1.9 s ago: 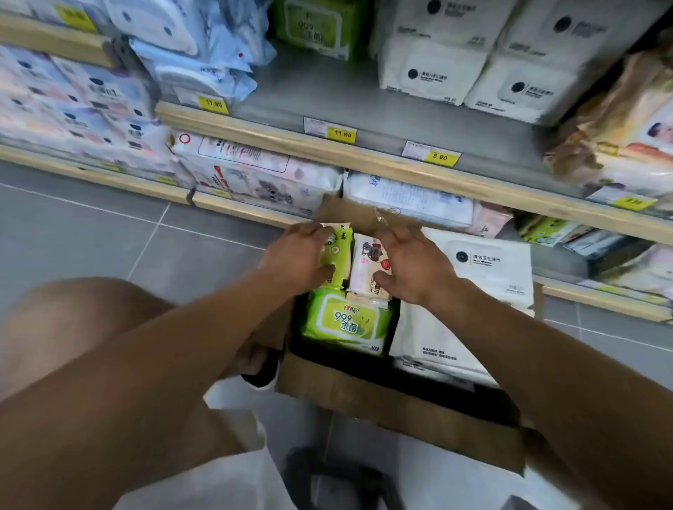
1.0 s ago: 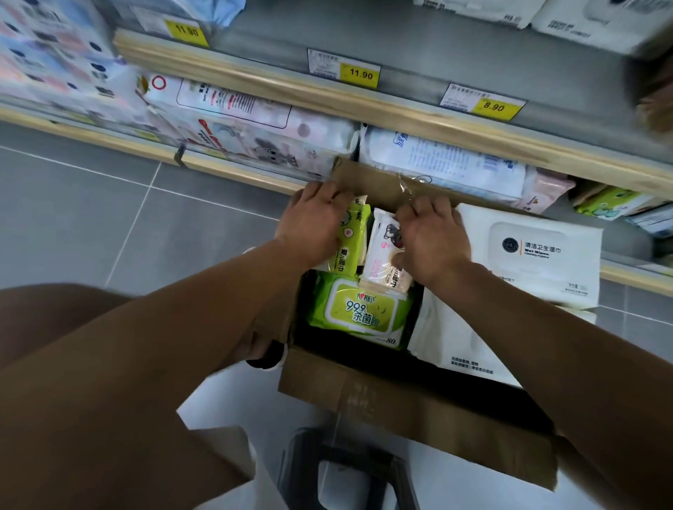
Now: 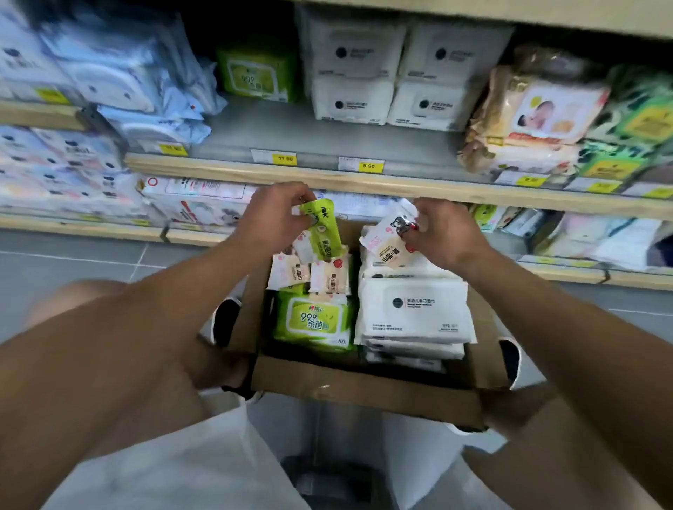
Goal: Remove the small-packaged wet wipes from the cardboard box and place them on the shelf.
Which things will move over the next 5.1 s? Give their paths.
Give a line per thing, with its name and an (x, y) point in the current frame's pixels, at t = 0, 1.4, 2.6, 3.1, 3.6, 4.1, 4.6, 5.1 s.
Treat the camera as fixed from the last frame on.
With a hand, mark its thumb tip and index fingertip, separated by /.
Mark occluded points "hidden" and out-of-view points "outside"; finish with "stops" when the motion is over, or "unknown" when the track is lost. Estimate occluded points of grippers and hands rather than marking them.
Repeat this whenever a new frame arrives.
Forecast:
small green wet wipe packet: (320, 230) (492, 241) (488, 247) (486, 245) (497, 238) (489, 237) (485, 221) (485, 221)
small pink and beige wet wipe packet: (392, 234) (522, 234) (519, 225) stops
left hand: (311, 221)/(314, 207) (497, 232)/(504, 226) (493, 240)/(504, 232) (491, 237)/(501, 232) (505, 234)/(508, 227) (494, 229)/(501, 218) (498, 265)/(489, 245) (499, 259)/(492, 235)
right hand: (402, 229)/(413, 229) (541, 238)/(534, 233) (507, 254)/(522, 226) (512, 250)/(522, 225) (517, 268)/(532, 241) (508, 272)/(524, 250) (504, 277)/(518, 258) (502, 274)/(517, 252)

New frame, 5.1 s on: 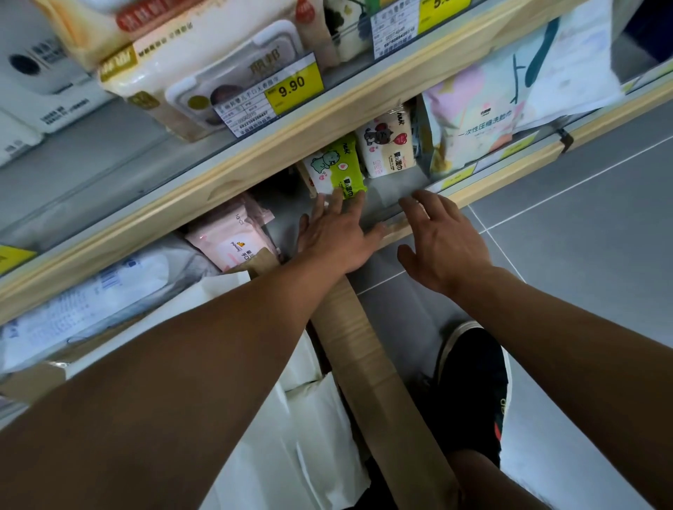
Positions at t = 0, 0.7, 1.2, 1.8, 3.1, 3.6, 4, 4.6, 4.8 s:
small pink and beige wet wipe packet: hidden hidden outside outside outside outside (202, 335) (328, 234) (330, 232)
small pink and beige wet wipe packet: hidden hidden hidden outside outside outside (425, 243) (400, 177) (395, 179)
left hand: (384, 222)/(360, 185) (336, 268)/(310, 187) outside outside outside outside (160, 333)/(156, 295) (312, 229)/(319, 211) (315, 226)/(321, 209)
right hand: (397, 246)/(405, 194) (394, 256)/(391, 169) outside outside outside outside (469, 220)/(502, 189) (425, 172)/(423, 163) (421, 171)/(419, 162)

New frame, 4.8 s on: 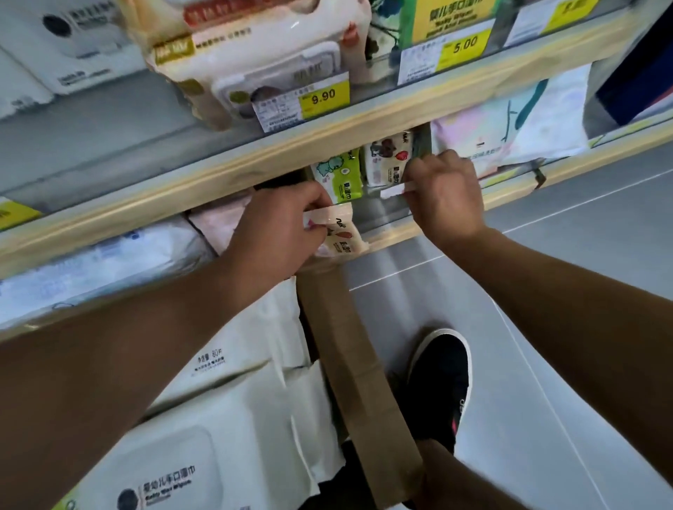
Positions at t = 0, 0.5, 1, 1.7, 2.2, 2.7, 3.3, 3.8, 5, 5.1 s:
small pink and beige wet wipe packet: (335, 231) (334, 231) (334, 230) (333, 232) (363, 202) (353, 200) (348, 192) (338, 177) stops
small pink and beige wet wipe packet: (395, 191) (386, 178) (393, 164) stops
left hand: (323, 224)/(330, 209) (321, 226)/(330, 209) (320, 224)/(332, 211) (322, 224)/(331, 208) (357, 200)/(359, 187) (344, 193)/(347, 174) (331, 185)/(335, 152) (374, 231)/(357, 192) outside outside
right hand: (419, 188)/(418, 179) (409, 171)/(409, 164) (386, 211)/(395, 164) (388, 206)/(410, 157) (400, 236)/(416, 184) (394, 246)/(411, 198) (383, 250)/(396, 201) (381, 252)/(396, 205) (115, 496)/(101, 337) outside

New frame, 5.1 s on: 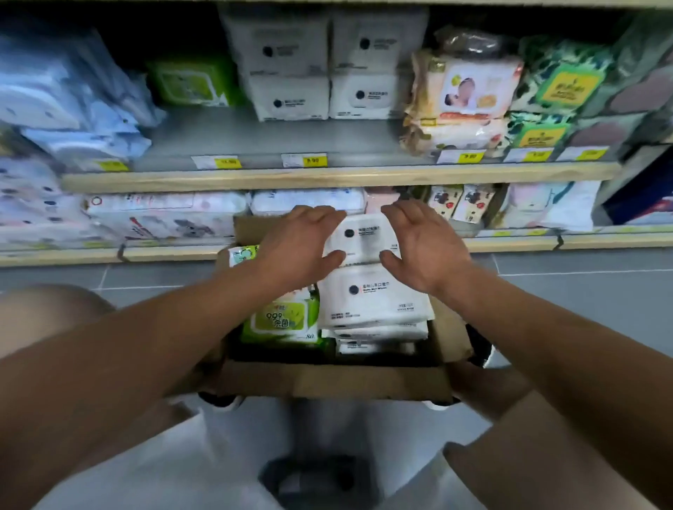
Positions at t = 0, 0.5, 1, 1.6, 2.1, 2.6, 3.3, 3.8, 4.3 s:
small green wet wipe packet: (243, 256) (243, 256) (243, 256) (240, 268) (241, 223) (430, 200) (461, 220) (447, 223) (446, 224)
small pink and beige wet wipe packet: hidden (288, 273) (288, 273) (282, 276) (318, 214) (493, 227) (492, 219) (466, 219) (467, 216)
left hand: (342, 252)/(341, 211) (214, 272)/(210, 236) (240, 266)/(239, 236) (228, 258)/(237, 247) (225, 215)/(229, 204) (419, 188)/(423, 180) (455, 210)/(459, 205) (443, 215)/(449, 211) (442, 215)/(450, 212)
right hand: (381, 252)/(387, 204) (273, 269)/(268, 233) (281, 272)/(278, 243) (281, 257)/(278, 247) (326, 204)/(328, 194) (517, 220)/(520, 212) (514, 217)/(510, 211) (485, 223)/(479, 218) (483, 212)/(477, 201)

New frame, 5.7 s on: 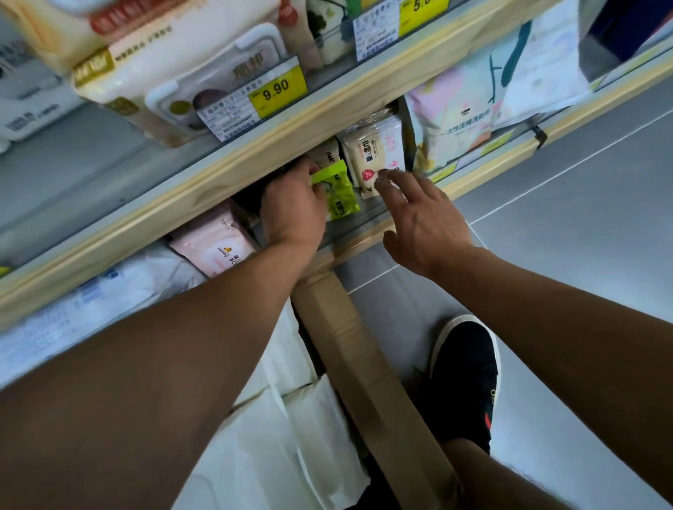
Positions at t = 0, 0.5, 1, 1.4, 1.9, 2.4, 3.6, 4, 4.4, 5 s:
small green wet wipe packet: (334, 190) (327, 181) (325, 175) stops
small green wet wipe packet: outside outside outside outside outside outside outside outside outside (316, 246)
small blue panda wet wipe packet: (90, 457) (90, 457) (90, 457) (90, 457) (90, 457) (90, 457) outside outside (169, 473) (412, 178)
left hand: (319, 183)/(313, 165) (347, 230)/(336, 170) (333, 265)/(310, 178) outside outside outside outside outside outside (290, 236)/(287, 207)
right hand: (388, 230)/(381, 177) (381, 243)/(374, 186) (396, 248)/(380, 157) outside/(122, 386) outside (51, 500)/(29, 435) outside outside (258, 390)/(213, 345) (458, 159)/(442, 140)

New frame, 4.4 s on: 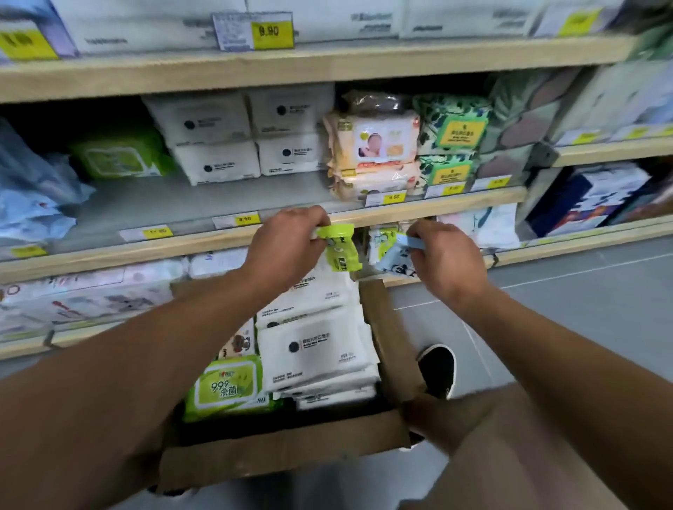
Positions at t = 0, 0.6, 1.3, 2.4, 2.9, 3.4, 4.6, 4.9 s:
small green wet wipe packet: (339, 247) (398, 253) (391, 258) (394, 248) (393, 250) (388, 244) stops
small blue panda wet wipe packet: (399, 256) (436, 245) (411, 253) (417, 243) stops
left hand: (325, 238)/(326, 224) (391, 245)/(392, 236) (386, 255)/(387, 246) (387, 246)/(388, 237) (388, 244)/(386, 232) (392, 257)/(386, 230) (159, 344)/(159, 311) (182, 334)/(184, 307)
right hand: (417, 247)/(410, 238) (455, 241)/(451, 233) (428, 252)/(422, 245) (420, 278)/(421, 248) (414, 279)/(416, 249) (415, 271)/(415, 238) (214, 339)/(206, 306) (223, 338)/(219, 309)

